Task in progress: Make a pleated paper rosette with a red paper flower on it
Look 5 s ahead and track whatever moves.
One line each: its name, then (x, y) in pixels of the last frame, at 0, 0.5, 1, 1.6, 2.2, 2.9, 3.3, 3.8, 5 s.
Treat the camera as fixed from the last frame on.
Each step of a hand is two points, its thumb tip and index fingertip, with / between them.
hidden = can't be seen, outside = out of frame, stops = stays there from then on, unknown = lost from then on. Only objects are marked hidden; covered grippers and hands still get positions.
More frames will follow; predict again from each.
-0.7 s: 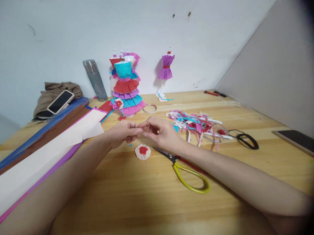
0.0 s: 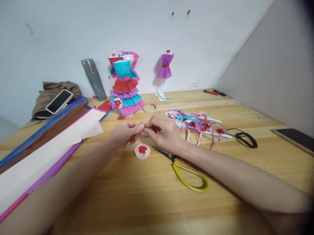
left hand: (148, 126)/(142, 134) (146, 131)/(142, 138) (135, 139)/(131, 143) (134, 142)/(131, 145) (136, 147)/(132, 150) (145, 150)/(130, 144) (144, 150)/(131, 146) (142, 151)/(131, 147) (142, 151)/(132, 149)
right hand: (145, 128)/(146, 133) (147, 131)/(147, 134) (148, 147)/(145, 152) (146, 145)/(142, 149) (147, 147)/(143, 152) (147, 147)/(145, 150) (147, 147)/(146, 150) (147, 148)/(144, 151) (147, 146)/(145, 148)

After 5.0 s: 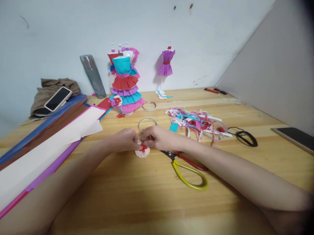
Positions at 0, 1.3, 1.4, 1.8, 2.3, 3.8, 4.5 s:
white pleated paper rosette with red flower: (143, 151) (142, 141) (142, 141) (142, 140) (142, 138) (144, 126) (145, 126)
left hand: (141, 149)/(131, 147) (140, 135)/(129, 142) (140, 135)/(129, 142) (139, 135)/(129, 142) (139, 135)/(130, 141) (146, 126)/(145, 131) (150, 123)/(145, 132)
right hand: (147, 144)/(145, 146) (141, 144)/(138, 134) (142, 145)/(138, 134) (143, 145)/(139, 135) (142, 145)/(139, 135) (145, 129)/(141, 114) (145, 130)/(140, 116)

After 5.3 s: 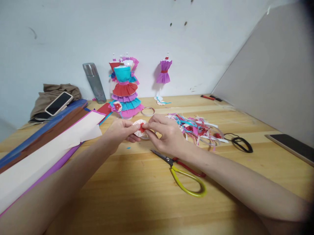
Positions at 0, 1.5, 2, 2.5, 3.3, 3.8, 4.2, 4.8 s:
left hand: (149, 125)/(143, 133) (148, 125)/(144, 133) (149, 126)/(144, 134) (147, 130)/(142, 133) (147, 132)/(144, 134) (147, 126)/(145, 132) stops
right hand: (147, 128)/(143, 131) (145, 123)/(143, 124) (142, 131)/(145, 132) (143, 131)/(143, 126) (142, 132)/(143, 127) (145, 130)/(144, 126) stops

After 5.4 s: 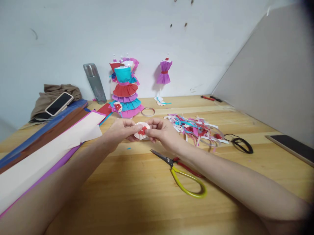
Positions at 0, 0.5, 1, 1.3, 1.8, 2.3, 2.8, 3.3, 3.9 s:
white pleated paper rosette with red flower: (142, 131) (143, 131) (142, 130) (142, 130) (143, 129) (143, 129) (143, 130) (143, 130) (146, 124)
right hand: (142, 132)/(144, 128) (139, 134)/(141, 129) (143, 136)/(141, 128) (142, 135)/(141, 128) (143, 130)/(144, 128) (144, 129)/(145, 127) (142, 129)/(145, 129) (141, 131)/(145, 131) (144, 124)/(147, 125)

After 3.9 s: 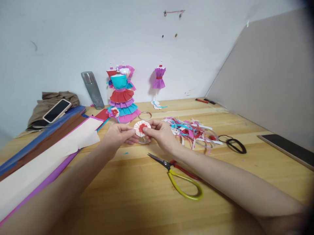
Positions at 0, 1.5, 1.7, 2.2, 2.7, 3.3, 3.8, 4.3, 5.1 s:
white pleated paper rosette with red flower: (142, 129) (138, 137) (138, 137) (138, 136) (136, 132) (136, 133) (135, 129) stops
left hand: (143, 131)/(138, 134) (145, 141)/(138, 139) (144, 141)/(140, 138) (145, 138)/(137, 134) (139, 127)/(136, 130) (143, 134)/(139, 133) (141, 129)/(138, 129) stops
right hand: (140, 129)/(143, 129) (140, 130)/(140, 131) (139, 132)/(144, 134) (139, 132)/(144, 135) (139, 133)/(144, 134) (140, 132)/(144, 133) (139, 133)/(144, 135) (137, 136)/(143, 138) (140, 133)/(145, 136)

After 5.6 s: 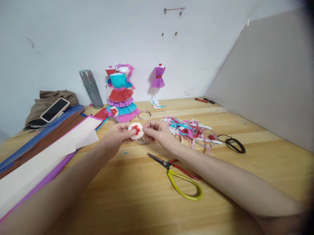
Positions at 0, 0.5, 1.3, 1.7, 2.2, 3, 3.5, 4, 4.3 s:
white pleated paper rosette with red flower: (136, 131) (137, 132) (138, 135) (138, 135) (138, 135) (138, 112) stops
left hand: (141, 130)/(139, 131) (142, 132)/(139, 133) (143, 135)/(139, 133) (140, 129)/(140, 134) (141, 130)/(139, 135) (139, 108)/(139, 113) (143, 115)/(140, 116) (147, 119)/(142, 116) (145, 118)/(141, 116)
right hand: (141, 129)/(145, 133) (138, 131)/(140, 131) (137, 134)/(142, 138) (138, 134)/(143, 137) (137, 135)/(143, 137) (138, 110)/(143, 116) (140, 113)/(143, 118) (140, 112)/(145, 117) (141, 111)/(144, 117)

